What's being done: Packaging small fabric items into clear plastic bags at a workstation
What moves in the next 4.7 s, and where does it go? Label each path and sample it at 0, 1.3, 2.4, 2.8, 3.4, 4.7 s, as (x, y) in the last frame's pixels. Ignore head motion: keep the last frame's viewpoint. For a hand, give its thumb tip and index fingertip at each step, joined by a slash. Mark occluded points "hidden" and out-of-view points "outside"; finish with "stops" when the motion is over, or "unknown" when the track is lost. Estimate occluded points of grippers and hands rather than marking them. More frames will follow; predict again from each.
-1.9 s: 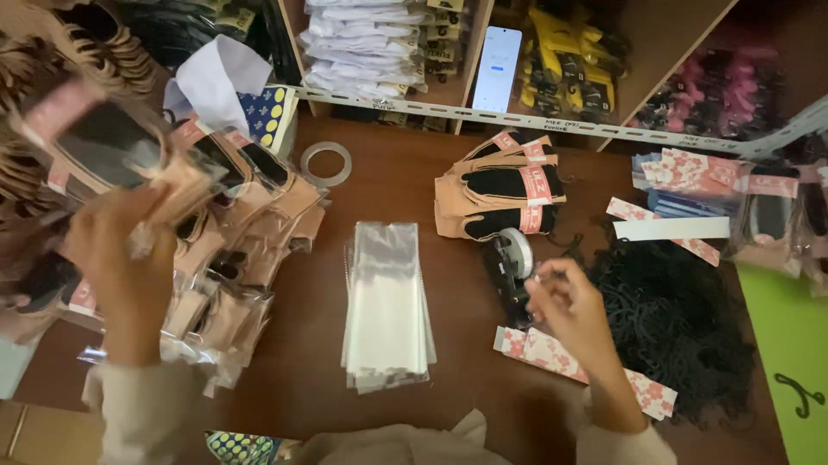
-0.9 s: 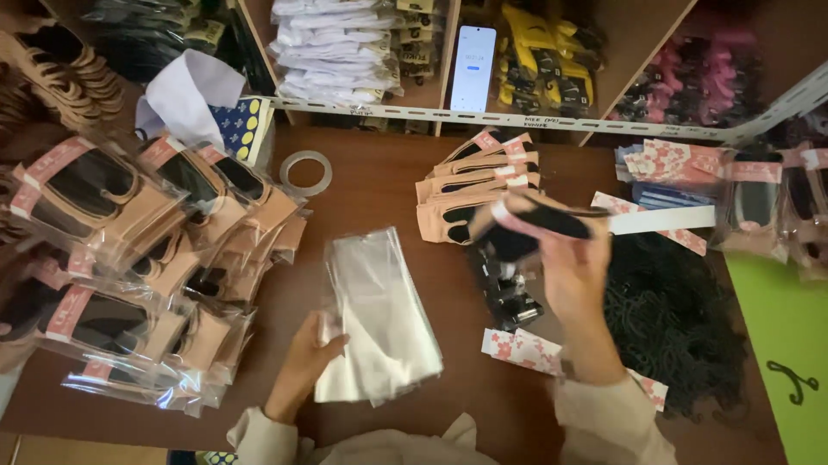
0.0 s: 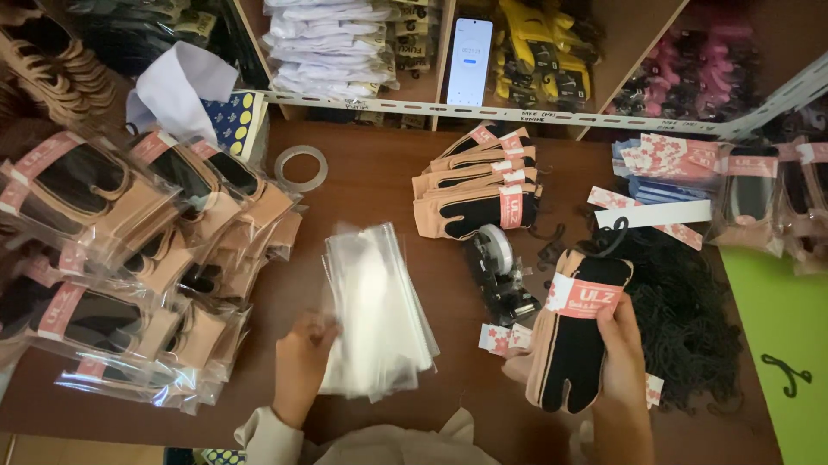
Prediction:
beige and black socks with pink label: (578, 329) (475, 326) (433, 307) (469, 341) (443, 370) (445, 359)
clear plastic bag: (369, 310) (416, 269) (416, 260) (454, 338) (448, 351) (446, 346)
left hand: (334, 332)/(324, 329) (400, 248)/(405, 263) (442, 312)/(444, 292) (396, 291)/(474, 318) (467, 351)/(470, 334) (454, 291)/(453, 274)
right hand: (605, 309)/(595, 295) (490, 333)/(508, 304) (469, 392)/(461, 365) (488, 364)/(498, 373) (500, 296)/(516, 277) (462, 305)/(462, 291)

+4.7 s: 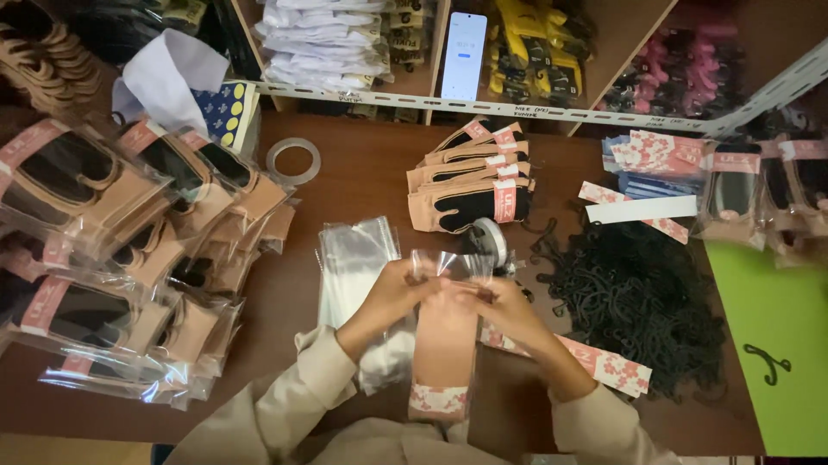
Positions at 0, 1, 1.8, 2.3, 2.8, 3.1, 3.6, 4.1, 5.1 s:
beige and black socks with pink label: (442, 351) (434, 332) (457, 353) (85, 153) (66, 174) stops
beige and black socks with pink label: (468, 205) (468, 205) (468, 205) (468, 205) (468, 205) (467, 202) (505, 238) (458, 290) (437, 314)
clear plastic bag: (442, 338) (434, 329) (458, 350) (85, 153) (66, 174) stops
clear plastic bag: hidden hidden hidden hidden (370, 303) (370, 303) (351, 271) (409, 257) (418, 274)
left hand: (451, 284)/(449, 268) (412, 294)/(418, 266) (443, 320)/(458, 293) (117, 251)/(118, 238) (294, 293)/(290, 269) (345, 332)/(316, 312) (351, 284)/(355, 261) (389, 244)/(388, 236) (433, 306)/(435, 281)
right hand: (458, 298)/(458, 284) (516, 300)/(516, 294) (489, 331)/(489, 304) (492, 316)/(503, 288) (524, 233)/(528, 229) (507, 213)/(503, 211) (503, 253)/(487, 222) (487, 297)/(501, 280) (458, 350)/(446, 353)

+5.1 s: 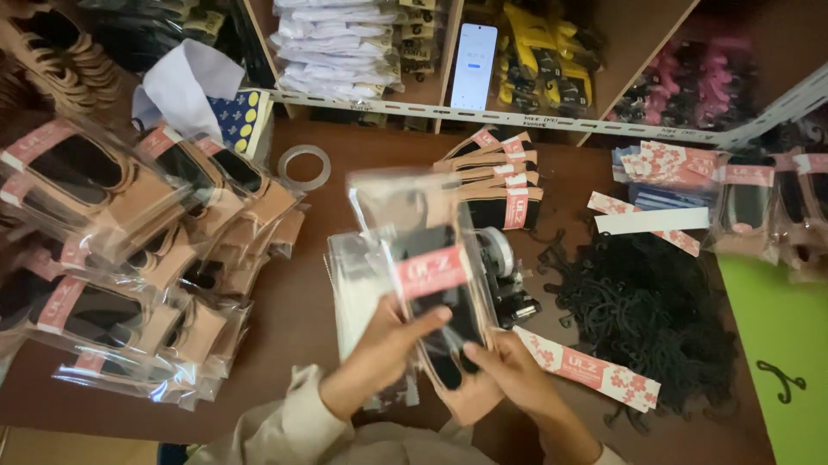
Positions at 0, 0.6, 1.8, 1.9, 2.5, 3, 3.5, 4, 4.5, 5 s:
beige and black socks with pink label: (446, 316) (463, 335) (473, 322) (436, 299) (443, 360) (444, 362) (433, 361) (442, 342) (333, 299) (79, 166)
clear plastic bag: (427, 278) (449, 332) (466, 327) (436, 315) (444, 346) (444, 360) (432, 358) (442, 339) (333, 299) (79, 166)
left hand: (442, 309)/(444, 285) (385, 276)/(464, 297) (462, 340)/(474, 313) (443, 306)/(445, 285) (445, 290)/(442, 274) (429, 303)/(453, 298) (414, 315)/(428, 292) (416, 302)/(435, 280) (331, 344)/(316, 298) (171, 223)/(101, 170)
right hand: (466, 355)/(453, 357) (465, 353)/(459, 343) (527, 222)/(569, 223) (501, 250)/(527, 227) (464, 295)/(461, 282) (493, 307)/(478, 302) (520, 308)/(519, 302) (533, 331)/(530, 328) (481, 330)/(507, 306) (539, 250)/(542, 247)

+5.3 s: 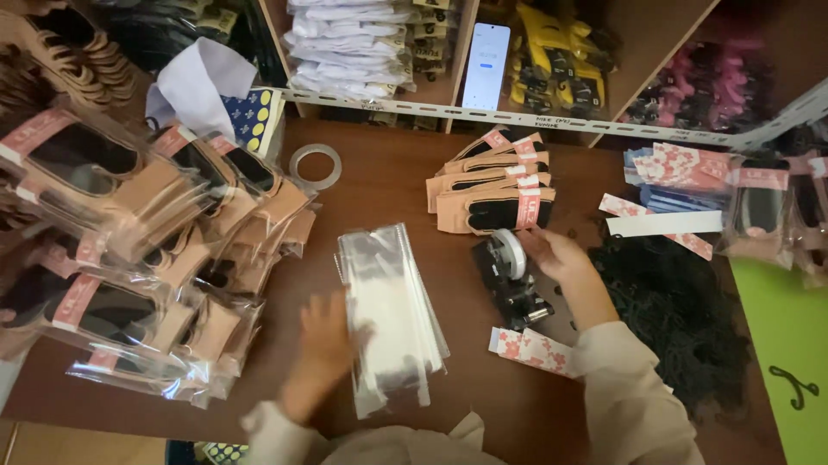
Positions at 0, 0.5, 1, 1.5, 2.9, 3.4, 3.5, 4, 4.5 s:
beige and black socks with pink label: (495, 211) (508, 196) (497, 374) (501, 371) (458, 350) (460, 374) (458, 372) (470, 372) (453, 332)
clear plastic bag: (386, 318) (358, 321) (385, 230) (414, 257) (454, 338) (463, 354) (463, 353) (472, 354) (453, 345)
left hand: (360, 321)/(343, 293) (357, 333)/(354, 330) (378, 248)/(365, 229) (408, 269)/(399, 241) (387, 281)/(465, 308) (468, 360)/(466, 335) (464, 365)/(468, 336) (468, 361)/(478, 332) (452, 294)/(447, 264)
right hand: (532, 229)/(527, 227) (520, 211)/(534, 191) (524, 342)/(521, 323) (514, 348)/(521, 322) (471, 423)/(460, 396) (519, 293)/(518, 265) (520, 295)/(526, 284) (521, 271)/(549, 294) (443, 387)/(447, 390)

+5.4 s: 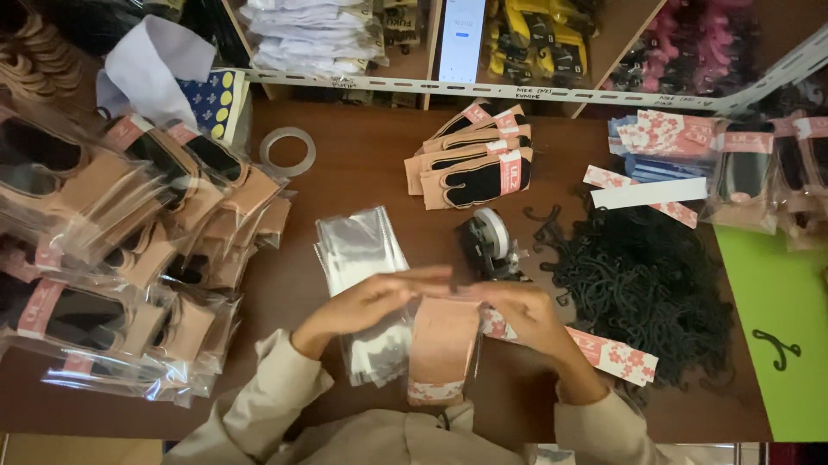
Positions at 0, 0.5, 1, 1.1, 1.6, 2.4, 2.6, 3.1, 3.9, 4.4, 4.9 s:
beige and black socks with pink label: (441, 349) (430, 328) (443, 341) (445, 339) (415, 277) (320, 212) stops
beige and black socks with pink label: (476, 181) (476, 181) (476, 181) (476, 181) (476, 181) (479, 169) (496, 166) (646, 326) (532, 352) (547, 351) (497, 332)
clear plastic bag: (441, 349) (430, 325) (443, 338) (445, 336) (415, 277) (320, 212) stops
clear plastic bag: hidden hidden hidden hidden hidden (374, 300) (374, 300) (342, 314) (338, 305) (400, 294) (379, 309)
stack of clear plastic bags: (364, 291) (364, 291) (364, 291) (364, 291) (364, 291) (364, 291) (364, 291) (389, 322) (370, 334) stops
left hand: (419, 288)/(445, 305) (397, 288)/(406, 260) (412, 295)/(425, 268) (415, 298)/(431, 276) (379, 336)/(380, 289) (345, 330)/(331, 310) (364, 316)/(319, 293) (330, 345)/(313, 321) (317, 336)/(324, 308) (391, 324)/(383, 282) (327, 327)/(323, 302)
right hand: (493, 297)/(477, 290) (521, 292)/(517, 284) (531, 314)/(527, 312) (522, 318)/(513, 311) (523, 264)/(535, 243) (509, 169)/(516, 175) (513, 177)/(532, 170) (680, 320)/(735, 288) (554, 333)/(562, 310) (571, 335)/(581, 301) (519, 315)/(530, 286)

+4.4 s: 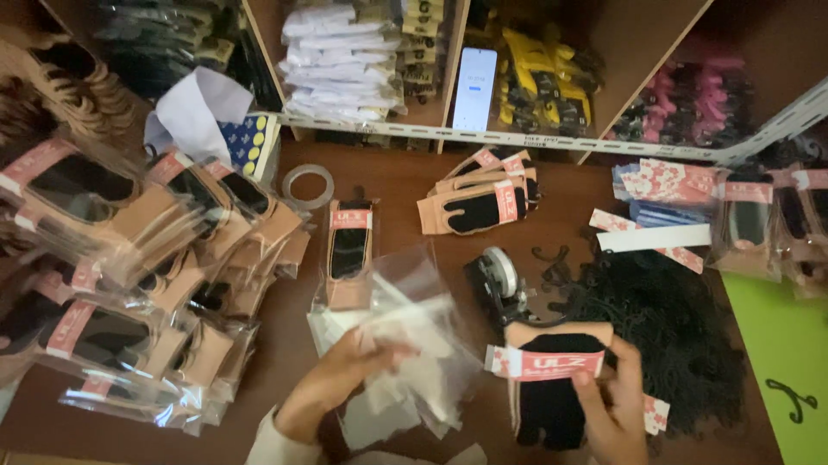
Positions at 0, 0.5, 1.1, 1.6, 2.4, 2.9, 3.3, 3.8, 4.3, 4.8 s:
beige and black socks with pink label: (554, 384) (505, 363) (471, 344) (456, 355) (416, 325) (421, 319) (423, 343) (427, 354) (420, 314) (430, 365)
clear plastic bag: (411, 323) (389, 339) (381, 289) (409, 290) (403, 272) (422, 309) (426, 325) (432, 340) (417, 335) (433, 349)
left hand: (402, 352)/(395, 311) (338, 354)/(335, 330) (373, 281)/(368, 273) (406, 324)/(412, 292) (417, 307)/(425, 312) (367, 271)/(434, 278) (430, 330)/(441, 305) (437, 351)/(446, 316) (418, 299)/(417, 270) (430, 300)/(431, 281)
right hand: (577, 369)/(586, 336) (526, 348)/(537, 319) (484, 347)/(515, 304) (459, 343)/(478, 290) (444, 419)/(427, 380) (432, 385)/(412, 371) (483, 272)/(479, 228) (478, 265)/(488, 269) (412, 376)/(399, 360) (461, 299)/(453, 301)

